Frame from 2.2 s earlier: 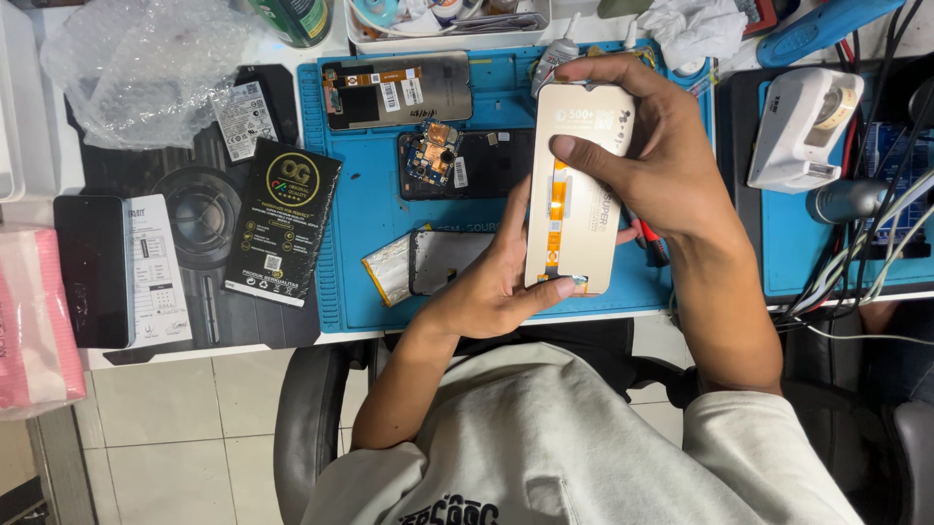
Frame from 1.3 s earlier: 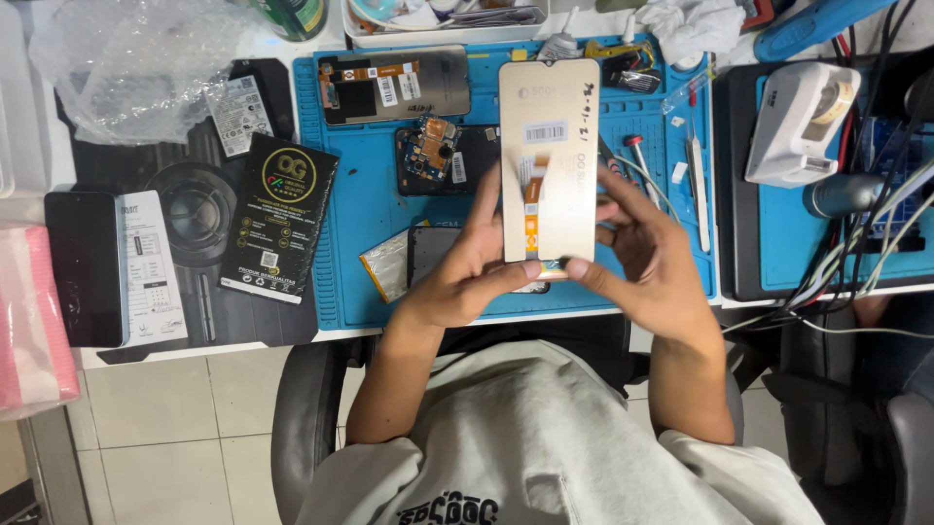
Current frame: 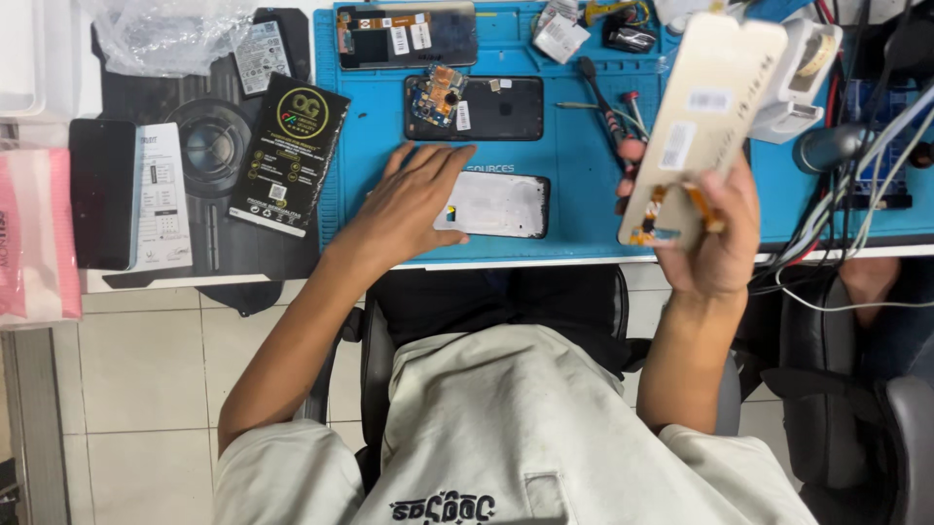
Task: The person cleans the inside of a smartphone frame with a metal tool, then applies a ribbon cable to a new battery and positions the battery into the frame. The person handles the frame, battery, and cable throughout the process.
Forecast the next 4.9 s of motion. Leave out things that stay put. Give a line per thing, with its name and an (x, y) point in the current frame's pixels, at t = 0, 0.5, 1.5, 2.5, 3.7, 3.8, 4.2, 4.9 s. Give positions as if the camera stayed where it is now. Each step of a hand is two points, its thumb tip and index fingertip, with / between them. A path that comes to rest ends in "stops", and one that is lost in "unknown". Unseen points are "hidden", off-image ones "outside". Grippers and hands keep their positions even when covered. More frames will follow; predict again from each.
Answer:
beige-backed phone display with orange ribbon cable: (702, 134) (717, 131) (649, 46) outside (672, 53) (660, 57) (645, 54) (640, 66)
black phone frame with silver inner plate: (479, 204) (499, 159) (414, 25) (475, 7) (477, 12) (477, 14) (481, 17) (504, 42)
left hand: (467, 245)/(470, 144) (479, 209)/(468, 112) (376, 60)/outside (492, 59)/outside (448, 51)/outside (450, 53)/outside (473, 60)/outside (507, 103)/outside
right hand: (718, 171)/(680, 123) (812, 151)/(708, 115) (748, 40)/(630, 26) (671, 59)/(670, 2) (638, 127)/outside (625, 137)/outside (610, 135)/outside (618, 140)/(708, 17)

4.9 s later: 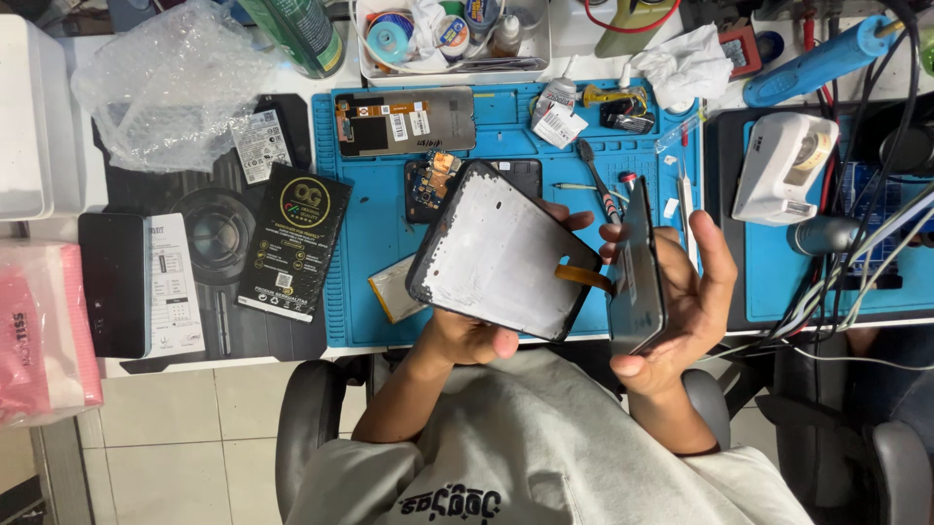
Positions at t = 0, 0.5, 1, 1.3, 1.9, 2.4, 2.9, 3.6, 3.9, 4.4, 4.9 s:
beige-backed phone display with orange ribbon cable: (638, 273) (674, 270) (801, 232) (755, 209) (587, 237) (596, 296) (594, 316) (586, 334) (595, 345) stops
black phone frame with silver inner plate: (504, 251) (513, 268) (515, 262) (506, 284) (495, 233) (512, 262) (514, 294) (513, 324) (516, 338) (519, 352) (521, 357)
left hand: (509, 351)/(530, 203) (546, 388)/(510, 213) (554, 365)/(502, 213) (497, 371)/(535, 216) (435, 258)/(525, 198) (449, 257)/(547, 229) (442, 297)/(531, 285) (430, 338)/(553, 301) (449, 350)/(535, 313) (442, 370)/(550, 314) (445, 378)/(557, 316)
right hand: (615, 364)/(705, 219) (670, 364)/(696, 224) (784, 331)/(770, 214) (798, 273)/(718, 192) (682, 235)/(600, 210) (660, 360)/(637, 201) (620, 435)/(569, 266) (645, 477)/(586, 293) outside/(585, 337) (643, 502)/(587, 329) (644, 509)/(596, 344)

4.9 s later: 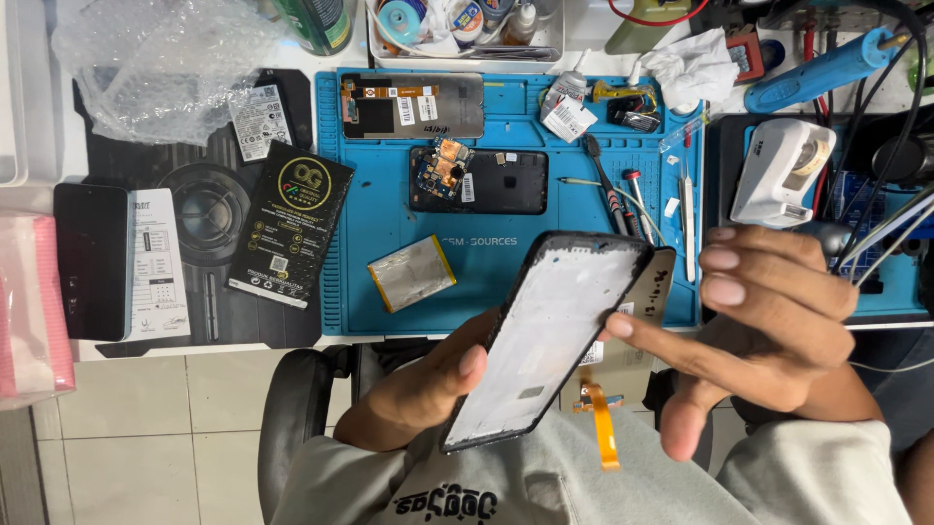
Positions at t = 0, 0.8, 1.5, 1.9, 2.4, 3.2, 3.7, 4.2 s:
beige-backed phone display with orange ribbon cable: (622, 332) (579, 256) (585, 254) (582, 252) stops
black phone frame with silver inner plate: (546, 337) (581, 310) (597, 335) (595, 339) (591, 338) (586, 337) (589, 335) (573, 334)
left hand: (476, 353)/(575, 300) (540, 426)/(584, 288) (583, 462)/(590, 293) (588, 465)/(579, 298) (579, 465)/(582, 290) (581, 463)/(580, 289) (581, 459)/(586, 289) (555, 435)/(581, 289)
right hand: (672, 485)/(627, 323) (606, 302)/(613, 271) (610, 292)/(621, 272) (606, 295)/(622, 270) (606, 293)/(623, 265) (617, 286)/(619, 267) (617, 267)/(624, 264) (603, 285)/(612, 266)

